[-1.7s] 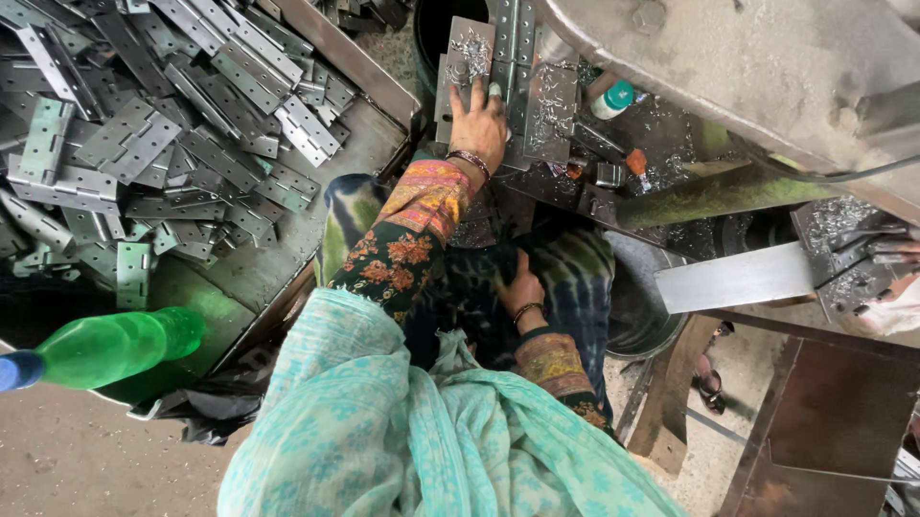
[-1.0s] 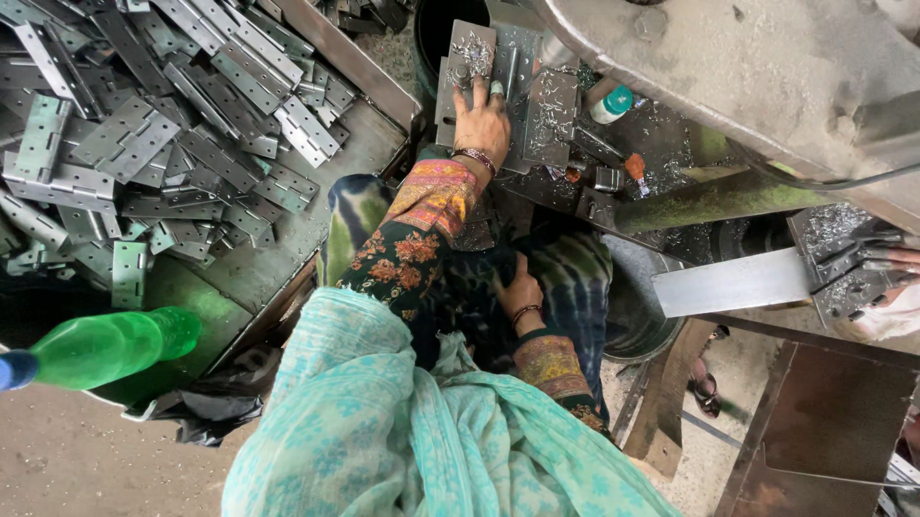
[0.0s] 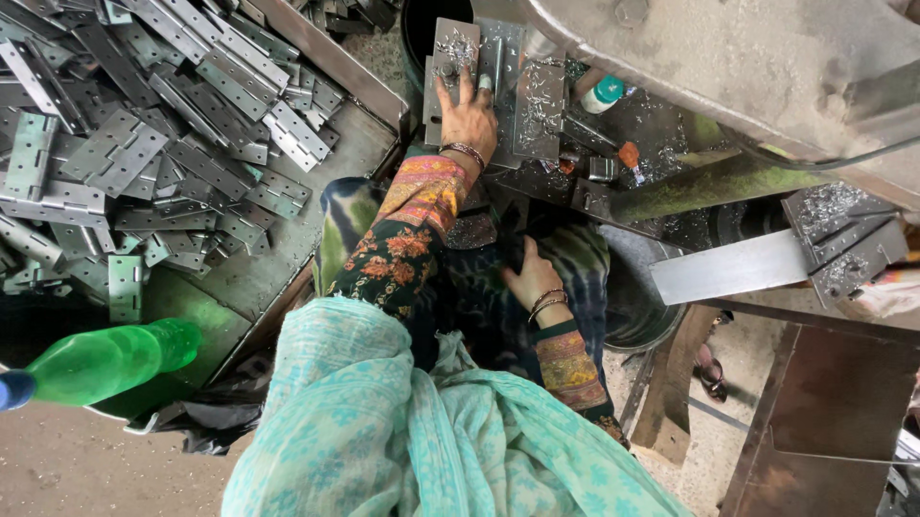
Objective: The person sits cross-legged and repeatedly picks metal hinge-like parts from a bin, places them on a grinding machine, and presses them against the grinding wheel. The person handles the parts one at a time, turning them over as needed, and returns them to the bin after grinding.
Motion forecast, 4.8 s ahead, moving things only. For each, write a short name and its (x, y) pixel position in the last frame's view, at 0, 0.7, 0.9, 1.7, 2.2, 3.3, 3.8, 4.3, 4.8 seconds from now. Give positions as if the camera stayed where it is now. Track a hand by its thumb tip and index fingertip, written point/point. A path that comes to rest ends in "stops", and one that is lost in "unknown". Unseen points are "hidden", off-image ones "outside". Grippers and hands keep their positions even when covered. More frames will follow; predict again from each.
perforated steel hinge: (497, 69) (503, 67) (500, 68) (504, 63) (501, 67) (542, 161) (495, 130) (495, 105) (495, 106)
left hand: (490, 124)/(487, 106) (493, 103)/(493, 86) (492, 127)/(487, 114) (495, 89)/(493, 78) (488, 122)/(489, 104) (523, 157)/(511, 150) (484, 143)/(480, 113) (489, 147)/(489, 130) (491, 147)/(486, 135)
right hand: (506, 272)/(529, 237) (506, 272)/(533, 235) (507, 270)/(533, 233) (493, 275)/(519, 245) (510, 271)/(536, 236) (551, 191)/(567, 165) (506, 182)/(506, 145) (507, 268)/(526, 227) (497, 268)/(518, 232)

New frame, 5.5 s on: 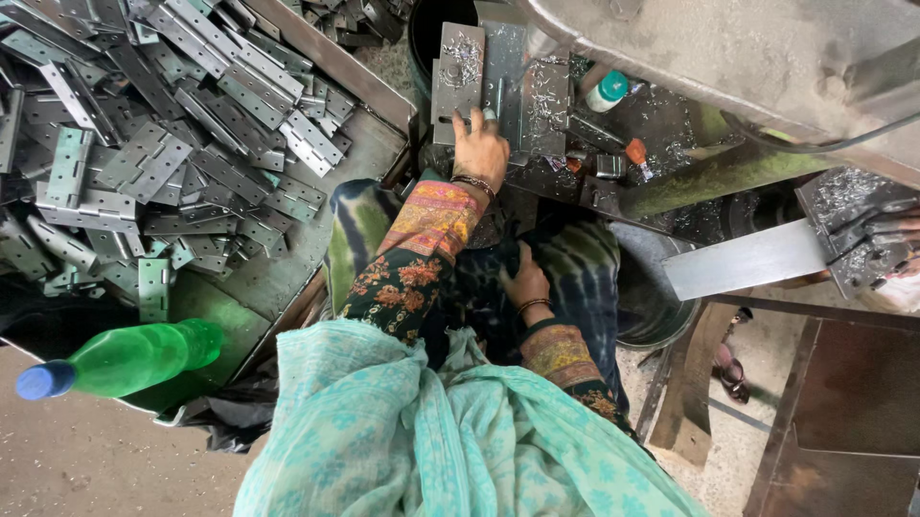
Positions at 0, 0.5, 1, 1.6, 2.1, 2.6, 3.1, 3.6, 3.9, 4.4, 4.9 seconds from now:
perforated steel hinge: (499, 106) (498, 91) (497, 85) (500, 86) (505, 63) (497, 65) stops
perforated steel hinge: (310, 142) (310, 142) (310, 142) (310, 142) (310, 142) (310, 142) (305, 133) (303, 136) (308, 156) (464, 111) (488, 125)
left hand: (495, 157)/(491, 147) (496, 132)/(492, 126) (490, 129)/(486, 121) (491, 137)/(488, 119) (498, 131)/(497, 117) (388, 108)/(373, 79) (337, 151)/(304, 132) (317, 172)/(302, 140) (297, 174)/(267, 151) (451, 124)/(455, 82) (495, 172)/(500, 150)

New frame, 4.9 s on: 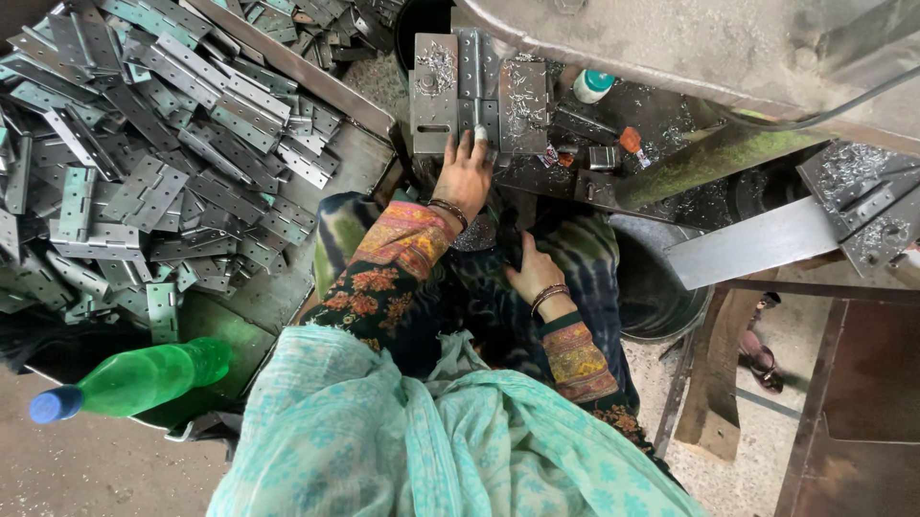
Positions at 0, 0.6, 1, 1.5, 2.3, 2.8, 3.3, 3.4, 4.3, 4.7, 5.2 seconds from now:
perforated steel hinge: (479, 66) (480, 56) (478, 53) (478, 53) (477, 43) (478, 38) (473, 36) (475, 38) (475, 39) (473, 31) hidden
perforated steel hinge: (477, 126) (481, 118) (480, 115) (481, 117) (479, 110) (483, 97) (478, 96) (480, 96) (481, 98) (479, 88) (477, 80)
left hand: (485, 172)/(488, 150) (475, 156)/(492, 141) (473, 158)/(491, 139) (473, 158)/(488, 140) (477, 146)/(473, 122) (469, 134)/(473, 119) (470, 136)/(469, 127) (470, 135)/(469, 129) (467, 141)/(470, 127) (467, 121)/(468, 108) (461, 118)/(464, 106)

